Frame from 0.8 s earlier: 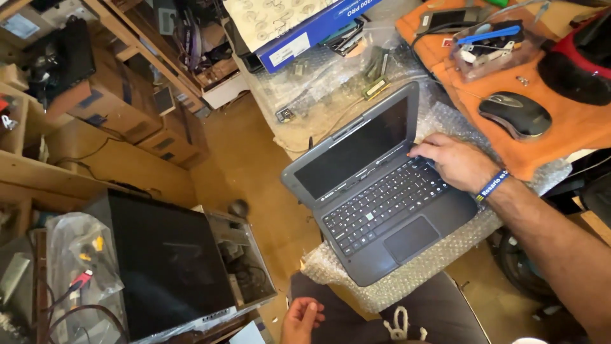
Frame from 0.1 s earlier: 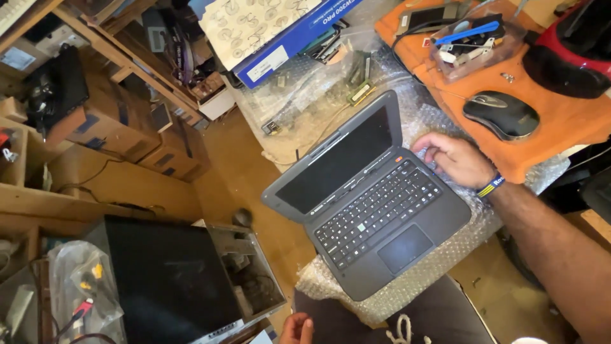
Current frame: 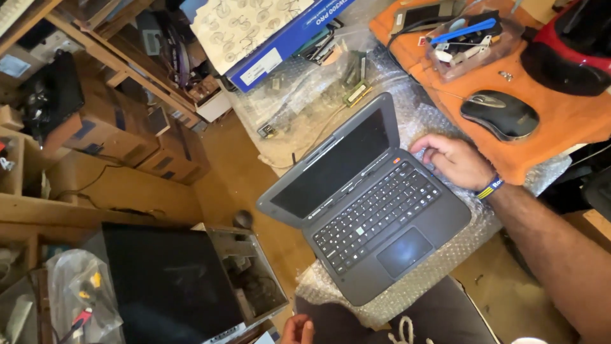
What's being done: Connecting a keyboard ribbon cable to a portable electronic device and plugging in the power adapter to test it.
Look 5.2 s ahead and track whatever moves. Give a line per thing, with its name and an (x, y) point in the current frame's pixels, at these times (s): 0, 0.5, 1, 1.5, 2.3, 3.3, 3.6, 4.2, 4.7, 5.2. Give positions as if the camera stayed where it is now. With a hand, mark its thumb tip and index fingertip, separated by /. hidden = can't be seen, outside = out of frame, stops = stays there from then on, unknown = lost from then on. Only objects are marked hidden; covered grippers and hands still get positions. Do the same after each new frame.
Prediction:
left hand: (308, 321)/(306, 317) (318, 321)/(305, 307) (279, 304)/(275, 291) (257, 206)/(271, 201) (245, 199)/(264, 194) (320, 303)/(313, 295) stops
right hand: (438, 154)/(413, 151) (435, 148)/(419, 149) (421, 152)/(416, 150) (422, 154)/(417, 151) stops

